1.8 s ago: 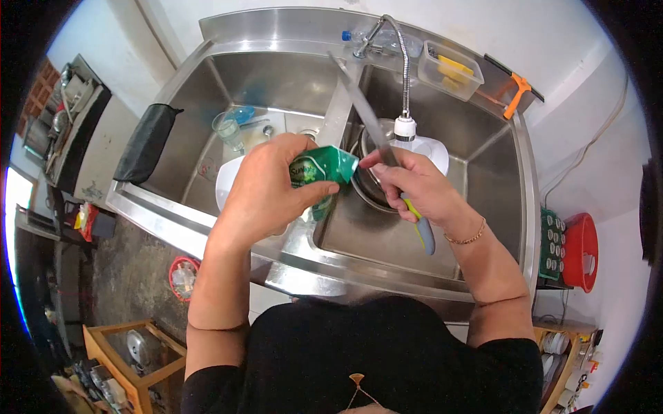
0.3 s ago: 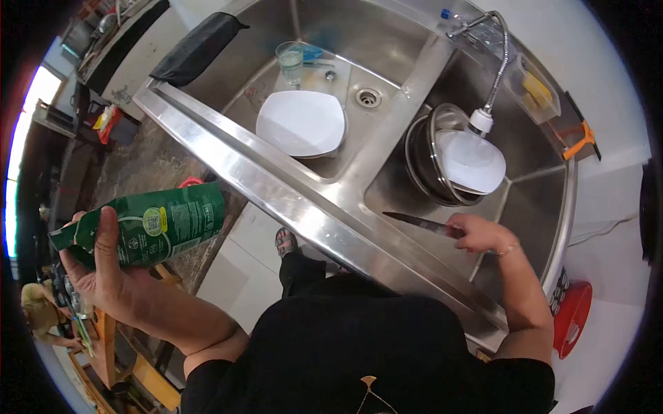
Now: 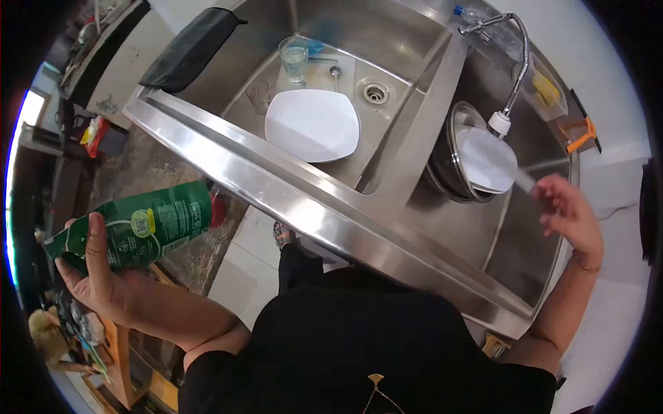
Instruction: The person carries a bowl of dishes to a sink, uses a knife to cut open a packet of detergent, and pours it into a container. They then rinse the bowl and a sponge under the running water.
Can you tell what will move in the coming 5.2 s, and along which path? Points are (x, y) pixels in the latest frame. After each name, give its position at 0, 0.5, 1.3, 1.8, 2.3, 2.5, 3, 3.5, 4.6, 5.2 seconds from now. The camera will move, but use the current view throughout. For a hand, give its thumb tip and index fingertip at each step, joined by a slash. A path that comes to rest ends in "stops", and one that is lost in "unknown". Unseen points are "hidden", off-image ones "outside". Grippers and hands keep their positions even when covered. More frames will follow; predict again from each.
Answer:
green Sunlight detergent pouch: (140, 228) (90, 150) (98, 120) (126, 104) (352, 56) (382, 53) (334, 43) (317, 34) (256, 9) (289, 18)
knife with green and grey handle: (528, 184) (308, 65) (333, 38) stops
white square plate: (487, 160) (487, 160) (487, 160) (487, 160) (485, 161) (487, 159) (482, 162) (511, 172) (340, 119) (331, 111)
left hand: (91, 221)/(71, 223) (63, 144)/(51, 136) (79, 108)/(66, 115) (84, 89)/(75, 77) (359, 1)/outside (392, 19)/outside (342, 8)/outside outside outside outside
right hand: (543, 223)/(535, 190) (318, 75)/(326, 75) (325, 107)/(333, 101) (494, 183)/(488, 185) (504, 164)/(498, 167) (506, 162)/(497, 163) (494, 168)/(508, 173) (542, 166)/(539, 164) (307, 125)/(303, 119) (298, 147)/(300, 136)

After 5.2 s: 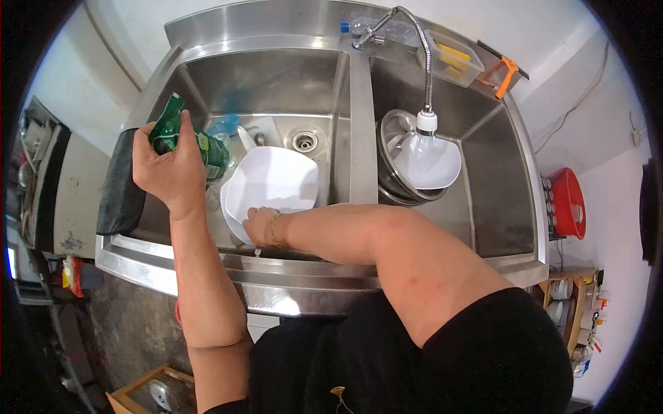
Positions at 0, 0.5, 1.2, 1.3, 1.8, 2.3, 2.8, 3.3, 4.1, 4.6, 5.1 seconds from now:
green Sunlight detergent pouch: (197, 147) (216, 144) (217, 145) (220, 145) (221, 147) (221, 146) (202, 147) (156, 168) (155, 148) (172, 150) (184, 152)
white square plate: (272, 186) (293, 191) stops
white square plate: (429, 162) (429, 162) (429, 162) (429, 162) (429, 162) (432, 165) (477, 120) (259, 174) (265, 181) (209, 179) (209, 179)
all-steel knife: (404, 140) (404, 140) (402, 157) (411, 163) (481, 172) (476, 168) (579, 110) (276, 129) (277, 164) (173, 92) (169, 110)
left hand: (186, 108)/(168, 124) (204, 106)/(187, 118) (207, 112)/(193, 120) (213, 110)/(196, 122) (214, 110)/(200, 118) (215, 109)/(199, 117) (194, 108)/(174, 117) (166, 126)/(159, 114) (162, 97)/(167, 89) (185, 109)/(188, 108) (190, 113)/(193, 109)
right hand: (261, 233)/(257, 221) (443, 146)/(443, 145) (411, 156)/(414, 154) (424, 161)/(428, 161) (482, 172)/(487, 176) (462, 165)/(464, 170) (546, 119)/(544, 114) (284, 145)/(291, 152) (279, 165)/(296, 166) (202, 108)/(208, 103) (187, 117)/(187, 101)

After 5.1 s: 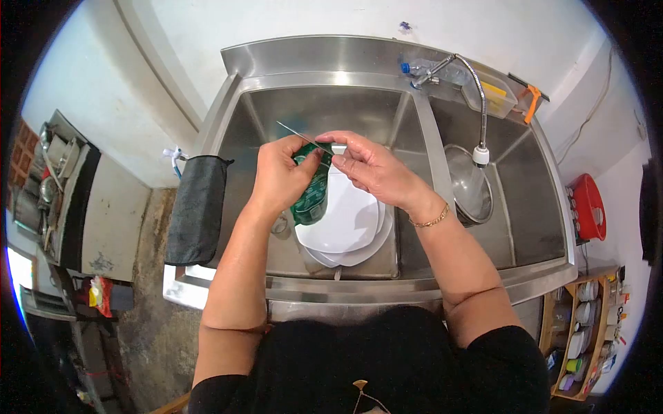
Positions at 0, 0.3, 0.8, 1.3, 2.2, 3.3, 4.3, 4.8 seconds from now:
green Sunlight detergent pouch: (311, 186) (322, 190) (319, 192) (322, 195) (342, 187) (325, 196) (337, 186) (333, 177)
all-steel knife: (323, 148) (323, 150) (323, 151) (326, 154) (367, 141) (318, 156) (328, 150) (325, 150)
left hand: (318, 150)/(318, 146) (318, 153)/(315, 153) (319, 154)/(316, 152) (326, 170)/(320, 168) (327, 155)/(311, 127) (333, 162)/(340, 164) (329, 164)/(327, 163) (318, 160)/(314, 162)
right hand: (335, 157)/(322, 139) (331, 158)/(321, 144) (332, 159)/(326, 152) (333, 155)/(337, 163) (343, 152)/(352, 156) (344, 163)/(343, 125) (335, 156)/(340, 153) (341, 154)/(338, 147)

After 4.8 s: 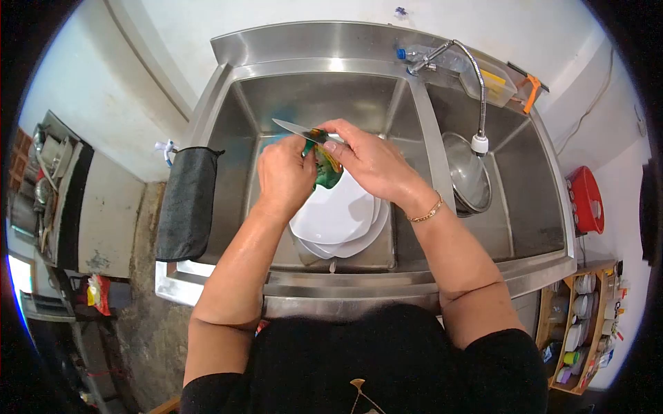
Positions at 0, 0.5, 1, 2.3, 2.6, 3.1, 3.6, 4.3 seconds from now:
green Sunlight detergent pouch: (325, 166) (329, 173) (328, 170) (343, 173) (330, 179) (329, 186) (310, 184) (308, 182)
all-steel knife: (316, 137) (320, 136) (321, 137) (327, 133) (349, 116) (343, 118) (327, 154) (324, 144)
left hand: (309, 148)/(305, 150) (320, 152)/(317, 152) (316, 151)/(314, 150) (333, 154)/(335, 148) (329, 139)/(334, 139) (328, 142)/(340, 143) (320, 141)/(323, 140) (311, 126)/(314, 138)
right hand: (332, 141)/(330, 134) (330, 139)/(335, 141) (329, 138)/(328, 140) (337, 129)/(340, 140) (360, 105)/(349, 119) (355, 112)/(342, 129) (342, 153)/(326, 135) (336, 156)/(321, 129)

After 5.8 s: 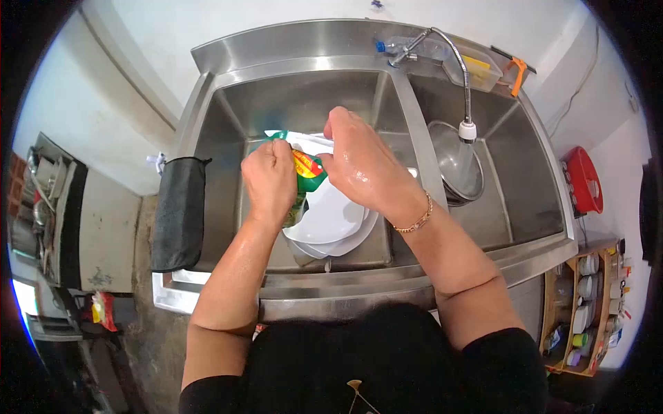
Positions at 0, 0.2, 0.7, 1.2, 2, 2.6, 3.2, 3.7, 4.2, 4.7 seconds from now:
green Sunlight detergent pouch: (304, 178) (294, 178) (300, 173) (308, 180) (320, 186) (305, 183) (298, 185) (306, 180) (256, 190) (283, 161)
all-steel knife: (323, 145) (316, 145) (311, 148) (311, 147) (325, 124) (321, 151) (306, 154) (298, 141) (325, 151) (336, 165)
left hand: (278, 136)/(279, 158) (269, 135)/(263, 140) (276, 136)/(270, 136) (290, 141)/(285, 140) (310, 152)/(306, 151) (298, 149)/(298, 147) (293, 151)/(294, 149) (297, 147)/(291, 152) (316, 156)/(311, 164) (267, 126)/(262, 134)
right hand: (333, 150)/(338, 133) (326, 154)/(326, 127) (337, 171)/(313, 130) (331, 162)/(319, 118) (310, 137)/(313, 139) (313, 153)/(299, 137) (303, 155)/(288, 135) (302, 141)/(291, 134) (323, 130)/(321, 128) (322, 160)/(325, 166)

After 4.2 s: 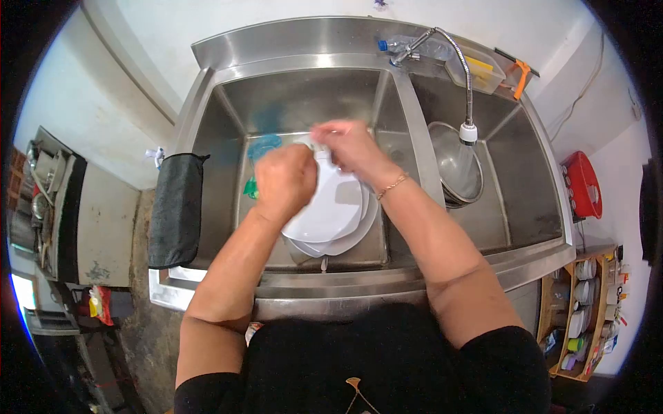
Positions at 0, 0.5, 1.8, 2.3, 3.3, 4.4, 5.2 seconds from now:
green Sunlight detergent pouch: (253, 188) (280, 160) outside outside (187, 385) (483, 188) (485, 149)
all-steel knife: (323, 150) (335, 164) hidden hidden (230, 313) hidden hidden
small green pouch corner piece: hidden hidden (280, 187) (214, 364) hidden hidden hidden
left hand: (314, 156)/(308, 163) (264, 124)/(259, 132) outside outside (143, 374)/(152, 377) (492, 192)/(484, 169) (489, 142)/(476, 132)
right hand: (322, 129)/(319, 126) (320, 159)/(323, 165) (276, 188)/(275, 184) (211, 362)/(212, 362) (222, 400)/(191, 371) (508, 202)/(498, 181) (487, 93)/(492, 84)

